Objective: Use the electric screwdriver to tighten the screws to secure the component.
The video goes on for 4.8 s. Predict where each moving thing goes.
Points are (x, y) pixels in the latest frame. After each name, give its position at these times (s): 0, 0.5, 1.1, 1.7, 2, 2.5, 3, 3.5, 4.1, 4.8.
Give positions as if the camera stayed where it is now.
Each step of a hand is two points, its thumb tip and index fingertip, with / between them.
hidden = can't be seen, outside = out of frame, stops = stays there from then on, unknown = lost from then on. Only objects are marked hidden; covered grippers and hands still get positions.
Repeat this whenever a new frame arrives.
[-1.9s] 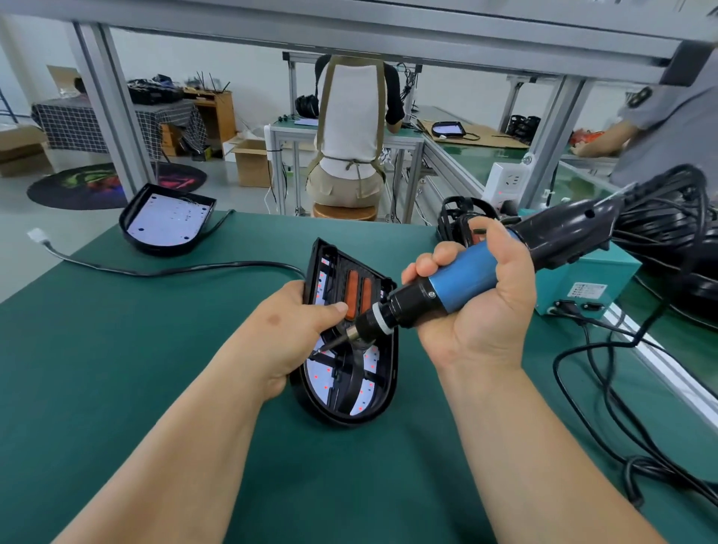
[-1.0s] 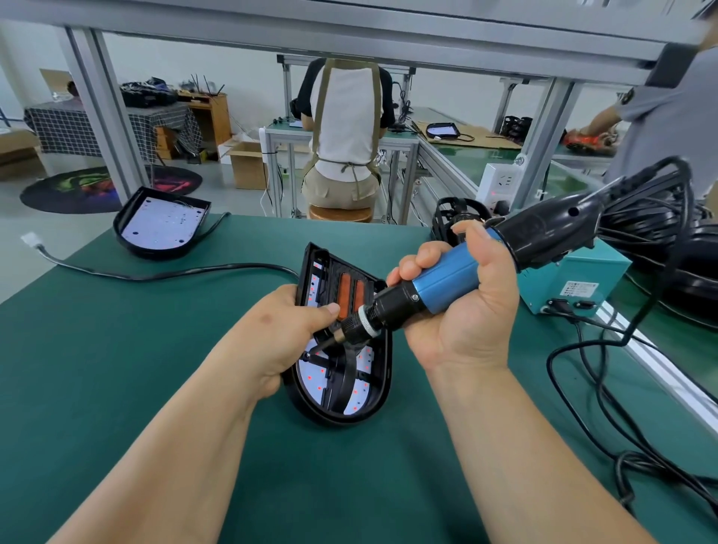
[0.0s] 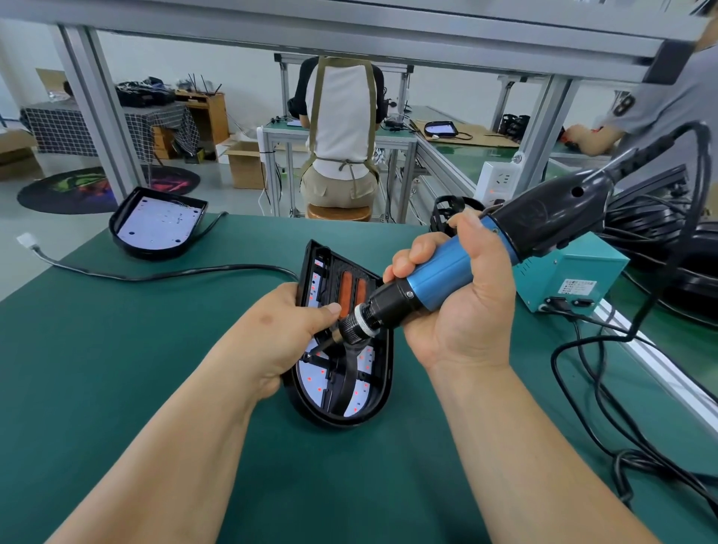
blue and black electric screwdriver: (458, 266) (476, 271) (514, 314) (508, 314) (512, 311) (516, 301) (513, 300) (516, 298) (520, 298) (484, 283)
assembled black device with orange strips and cord: (342, 334) (336, 339) (362, 329) (362, 329) (362, 329) (362, 329) (362, 329) (362, 329) (362, 329) (341, 341)
small silver screw: hidden hidden hidden hidden hidden (398, 308) (392, 306) (391, 309) (392, 307) (374, 365)
left hand: (333, 310)/(334, 306) (328, 319)/(332, 319) (370, 285)/(374, 283) (407, 314)/(412, 319) (419, 303)/(433, 312) (391, 310)/(400, 309) (384, 300)/(385, 293) (384, 307)/(385, 300) (395, 315)/(396, 293) (345, 355)/(323, 313)
right hand: (450, 217)/(438, 230) (470, 222)/(468, 237) (515, 277)/(514, 297) (510, 278)/(506, 297) (515, 275)/(511, 292) (532, 265)/(519, 278) (532, 264)/(517, 276) (532, 260)/(517, 272) (538, 260)/(521, 271) (485, 237)/(480, 251)

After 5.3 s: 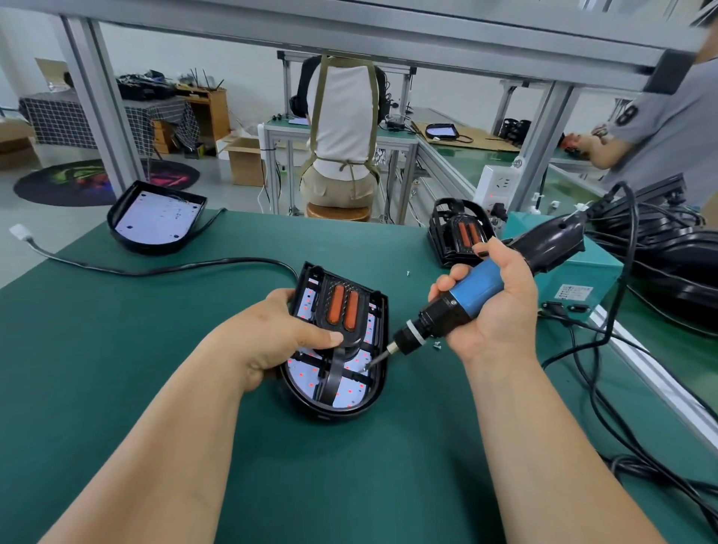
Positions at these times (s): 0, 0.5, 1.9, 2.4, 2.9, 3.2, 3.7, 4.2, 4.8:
blue and black electric screwdriver: (479, 287) (483, 287) (467, 271) (469, 271) (469, 271) (467, 272) (469, 270) (485, 300) (465, 297)
assembled black device with orange strips and cord: (337, 340) (337, 340) (337, 338) (338, 340) (338, 339) (337, 339) (338, 339) (330, 336) (319, 326)
left hand: (337, 350)/(321, 314) (336, 350)/(320, 313) (346, 349)/(326, 312) (346, 348)/(326, 310) (345, 349)/(326, 311) (345, 349)/(324, 309) (345, 347)/(326, 308) (338, 346)/(321, 309) (325, 324)/(323, 314)
right hand: (482, 241)/(476, 256) (489, 240)/(479, 250) (457, 233)/(453, 234) (449, 234)/(448, 233) (452, 234)/(452, 241) (459, 231)/(456, 242) (459, 230)/(457, 242) (478, 255)/(478, 277) (444, 294)/(481, 287)

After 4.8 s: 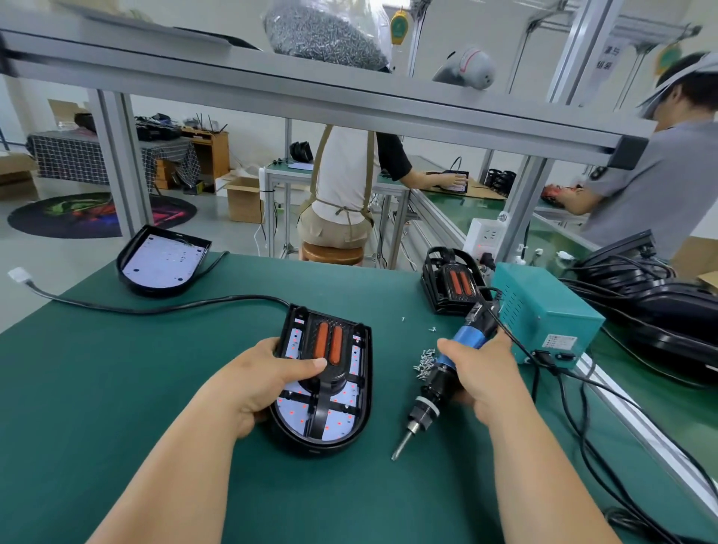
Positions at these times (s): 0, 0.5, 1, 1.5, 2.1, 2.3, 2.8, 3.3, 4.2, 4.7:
blue and black electric screwdriver: (460, 350) (473, 364) (465, 376) (491, 376) stops
assembled black device with orange strips and cord: (323, 377) (324, 377) (324, 377) (347, 348) (389, 319) (378, 327) (303, 284) (332, 290) (360, 364) (363, 393)
left hand: (325, 371)/(323, 361) (324, 358)/(325, 362) (323, 359)/(324, 362) (339, 314)/(336, 316) (308, 296)/(337, 352) (323, 292)/(363, 317) (287, 289)/(322, 272) (312, 288)/(348, 284) (336, 358)/(360, 335) (293, 293)/(335, 290)
right hand: (438, 342)/(474, 335) (457, 351)/(481, 357) (469, 355)/(487, 377) (375, 315)/(375, 310) (417, 295)/(395, 298) (418, 302)/(397, 309) (335, 393)/(316, 369) (326, 348)/(313, 321) (366, 329)/(397, 277) (374, 368)/(357, 315)

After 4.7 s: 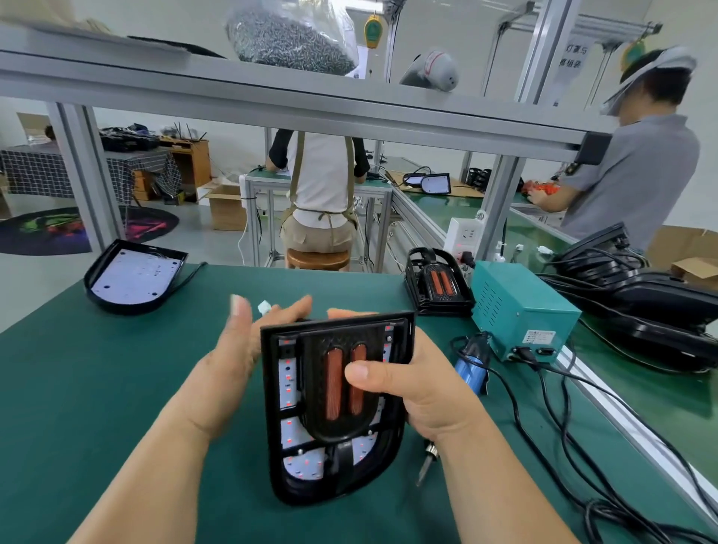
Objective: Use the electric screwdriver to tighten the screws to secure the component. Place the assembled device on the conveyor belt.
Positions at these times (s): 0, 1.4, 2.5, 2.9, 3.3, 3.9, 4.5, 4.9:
assembled black device with orange strips and cord: (337, 404) (326, 370) (299, 339) (298, 346) (336, 317) (343, 308) outside hidden
left hand: (261, 305)/(309, 299) (283, 315)/(332, 323) (275, 329)/(298, 320) (278, 332)/(301, 332) (290, 323)/(318, 322) (296, 308)/(321, 312) (584, 339)/(617, 357) outside
right hand: (347, 378)/(329, 324) (344, 321)/(338, 319) (295, 369)/(300, 332) (286, 377)/(293, 340) (321, 345)/(327, 318) (329, 325)/(342, 305) (649, 388)/(649, 363) outside

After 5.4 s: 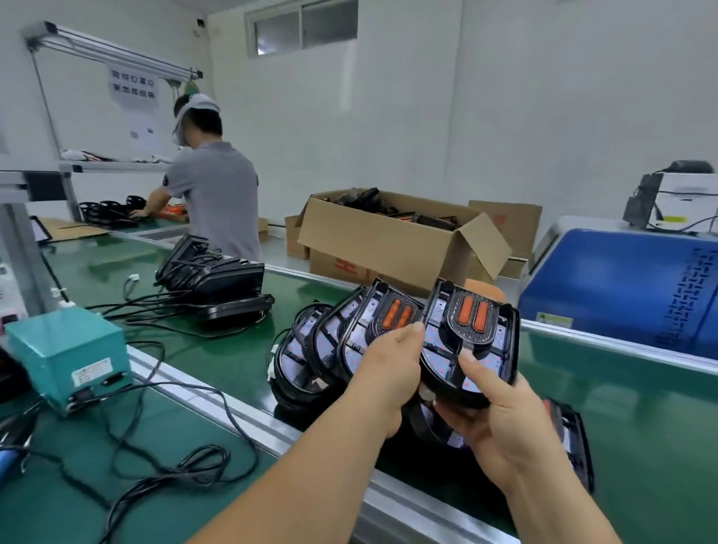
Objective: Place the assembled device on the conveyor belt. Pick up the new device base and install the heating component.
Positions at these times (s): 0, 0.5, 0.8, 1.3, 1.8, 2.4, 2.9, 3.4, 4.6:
assembled black device with orange strips and cord: (469, 341) (484, 373) (482, 377) (485, 381) (475, 384) hidden hidden hidden hidden
left hand: (423, 316)/(419, 319) (452, 360)/(431, 332) (451, 382)/(428, 345) (461, 377)/(438, 342) (291, 321)/(295, 299) outside outside unknown
right hand: (457, 357)/(454, 335) (517, 375)/(503, 412) (512, 385)/(514, 402) (532, 383)/(532, 407) (306, 324)/(303, 346) outside outside outside outside

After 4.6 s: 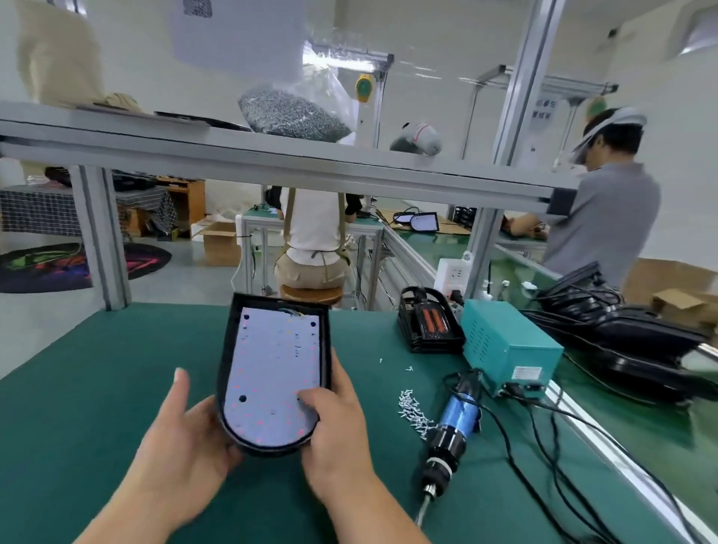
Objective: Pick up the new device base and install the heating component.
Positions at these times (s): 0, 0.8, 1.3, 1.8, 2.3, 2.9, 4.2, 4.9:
black device base with white LED board: (275, 372) (289, 445) (289, 440) (290, 435) (292, 438) (295, 432) (286, 393) (278, 400)
black heating component frame with orange strips: (430, 317) (430, 317) (430, 313) (390, 276) (311, 417) (285, 415) (279, 384) (271, 390)
left hand: (198, 363)/(260, 383) (227, 360)/(277, 386) unknown
right hand: (291, 396)/(301, 345) (386, 337)/(397, 340) (416, 339)/(421, 328) (392, 305)/(397, 310) (366, 363)/(353, 367) (335, 357)/(300, 350) (272, 415)/(294, 400) (264, 445)/(294, 401)

